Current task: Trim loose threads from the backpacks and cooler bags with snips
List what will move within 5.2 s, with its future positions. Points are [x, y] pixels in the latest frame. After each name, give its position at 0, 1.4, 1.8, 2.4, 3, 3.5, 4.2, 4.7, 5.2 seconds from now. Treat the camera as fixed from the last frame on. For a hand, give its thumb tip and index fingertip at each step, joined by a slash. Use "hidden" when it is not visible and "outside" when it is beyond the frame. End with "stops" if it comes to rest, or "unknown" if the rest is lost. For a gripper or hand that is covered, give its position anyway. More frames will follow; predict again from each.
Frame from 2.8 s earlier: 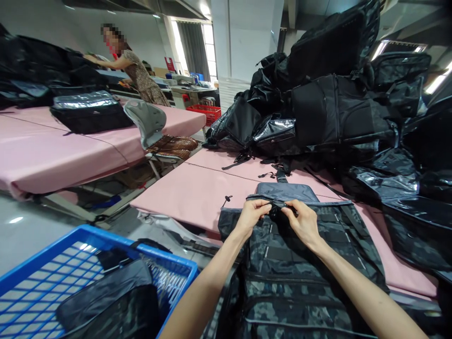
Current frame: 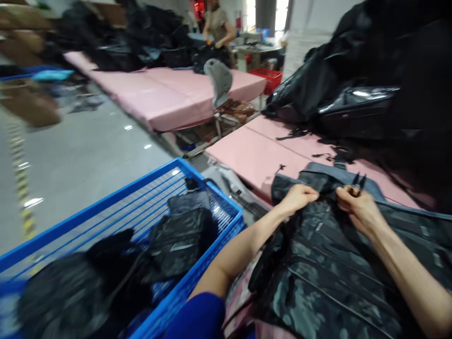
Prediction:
camouflage backpack with gray lining: [343, 264] [342, 189] [360, 194] [384, 201] [391, 200] [383, 201] [401, 211] [384, 212] [360, 212]
thread snips: [357, 186] hidden outside outside outside outside outside outside outside
left hand: [317, 200]/[320, 200] [297, 149]/[310, 140] [404, 220]/[431, 220] outside outside outside [433, 209]/outside [439, 182]/[439, 181] [436, 194]/[436, 192]

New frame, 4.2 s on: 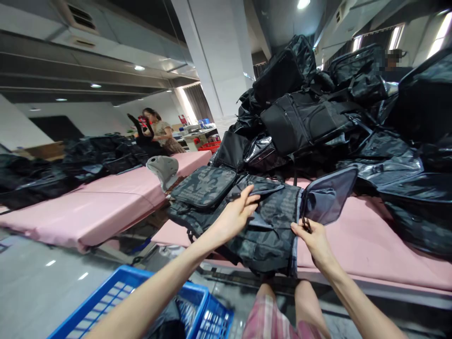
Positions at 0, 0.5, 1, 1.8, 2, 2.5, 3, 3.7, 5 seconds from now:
camouflage backpack with gray lining: [240, 218] [241, 223] [237, 229] [235, 229] [236, 230] [238, 236] [235, 240] [235, 242] [229, 242]
thread snips: [307, 226] [311, 251] [311, 208] [282, 195] [287, 202] [309, 204] [279, 197] hidden hidden
left hand: [254, 209]/[262, 187] [272, 187]/[276, 185] [276, 193]/[281, 191] [275, 191]/[279, 188] [268, 207]/[273, 200] [283, 246]/[291, 228] [289, 249]/[293, 239] [290, 249]/[291, 242] [286, 245]/[289, 236]
right hand: [291, 224]/[305, 234] [295, 247]/[312, 258] [304, 214]/[308, 204] [290, 198]/[293, 197] [293, 205]/[296, 204] [305, 203]/[305, 200] [283, 200]/[284, 199] [277, 200]/[278, 204] [270, 199]/[271, 203]

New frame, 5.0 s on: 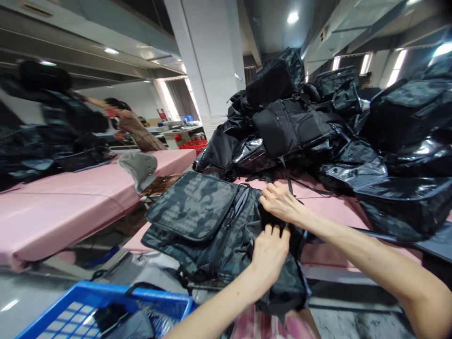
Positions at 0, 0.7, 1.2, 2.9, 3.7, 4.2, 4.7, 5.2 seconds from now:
camouflage backpack with gray lining: [226, 240] [258, 220] [282, 207] [256, 233] [233, 240] [248, 249] [257, 241] [257, 243]
thread snips: hidden [326, 179] [266, 210] [393, 191] [330, 170] [322, 175] [282, 173] [262, 177]
left hand: [281, 241]/[284, 232] [280, 159]/[283, 160] [222, 181]/[222, 184] [250, 254]/[255, 269] unknown
right hand: [267, 198]/[267, 201] [321, 175]/[320, 173] [268, 203]/[260, 201] [367, 197]/[383, 201] [321, 182]/[326, 185] [310, 180]/[310, 181] [276, 180]/[277, 175] [267, 174]/[269, 176]

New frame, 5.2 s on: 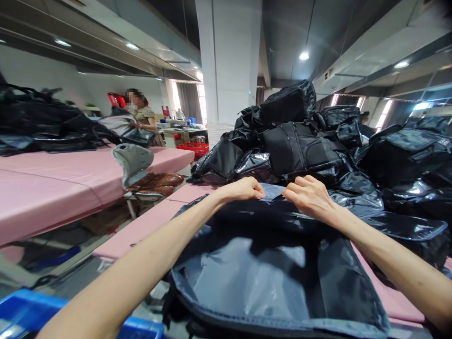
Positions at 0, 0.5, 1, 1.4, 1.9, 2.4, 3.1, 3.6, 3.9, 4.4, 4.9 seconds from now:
camouflage backpack with gray lining: [272, 271] [268, 269] [271, 273] [269, 275] [271, 277] [287, 274] [275, 282] [271, 278] stops
thread snips: [281, 197] [277, 195] [286, 198] [298, 195] [313, 195] [315, 197] [298, 233] [301, 226] [287, 211] stops
left hand: [261, 198]/[260, 202] [265, 198]/[265, 198] [276, 203]/[274, 204] [280, 207]/[278, 211] [303, 222]/[289, 222] [227, 214]/[225, 209] [262, 224]/[268, 223] [276, 212]/[275, 215] [271, 212]/[271, 214] [266, 206]/[269, 210] [264, 210]/[264, 213]
right hand: [288, 195]/[288, 197] [282, 193]/[283, 193] [296, 198]/[295, 198] [301, 197]/[300, 194] [305, 202]/[306, 203] [305, 201]/[307, 202] [304, 220]/[296, 223] [303, 217]/[295, 216] [291, 211]/[293, 209] stops

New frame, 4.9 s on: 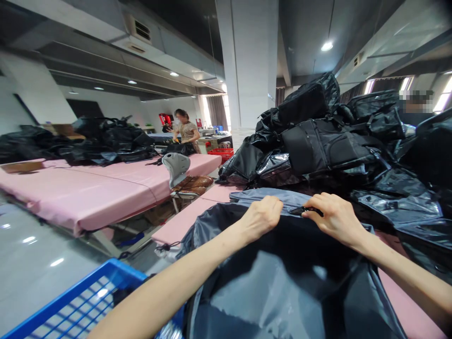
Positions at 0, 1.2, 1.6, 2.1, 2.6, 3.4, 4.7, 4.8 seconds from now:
thread snips: [301, 211] [296, 202] [283, 204] [281, 205] [280, 203] [297, 206] [292, 206] [288, 209]
left hand: [277, 207]/[277, 211] [268, 200]/[269, 204] [267, 199]/[268, 204] [267, 201]/[268, 205] [267, 202]/[268, 205] [278, 212]/[276, 212] [276, 202]/[275, 207] [271, 190]/[269, 202]
right hand: [304, 210]/[307, 209] [299, 203]/[301, 202] [290, 201]/[286, 201] [288, 203]/[288, 202] [284, 205]/[285, 202] [300, 206]/[301, 204] [294, 208]/[295, 207] [293, 208]/[293, 208]

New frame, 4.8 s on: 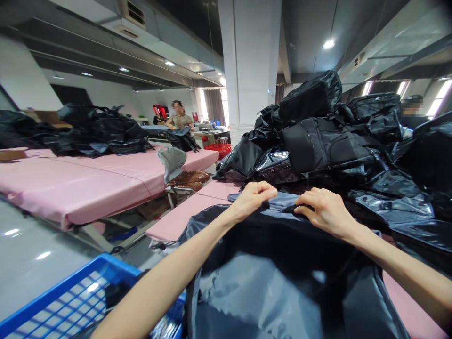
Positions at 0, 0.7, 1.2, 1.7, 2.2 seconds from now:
camouflage backpack with gray lining: [290, 273] [287, 275] [295, 288] [295, 286] [305, 315]
thread snips: [294, 208] [308, 200] [311, 203] [302, 226] [301, 231]
left hand: [278, 188]/[276, 200] [197, 243]/[208, 220] [198, 268]/[191, 269] [186, 286]/[183, 291] [279, 321]/[297, 338]
right hand: [299, 207]/[299, 207] [300, 206]/[302, 194] [302, 207]/[305, 193] [301, 228]/[297, 223] [305, 224]/[294, 218]

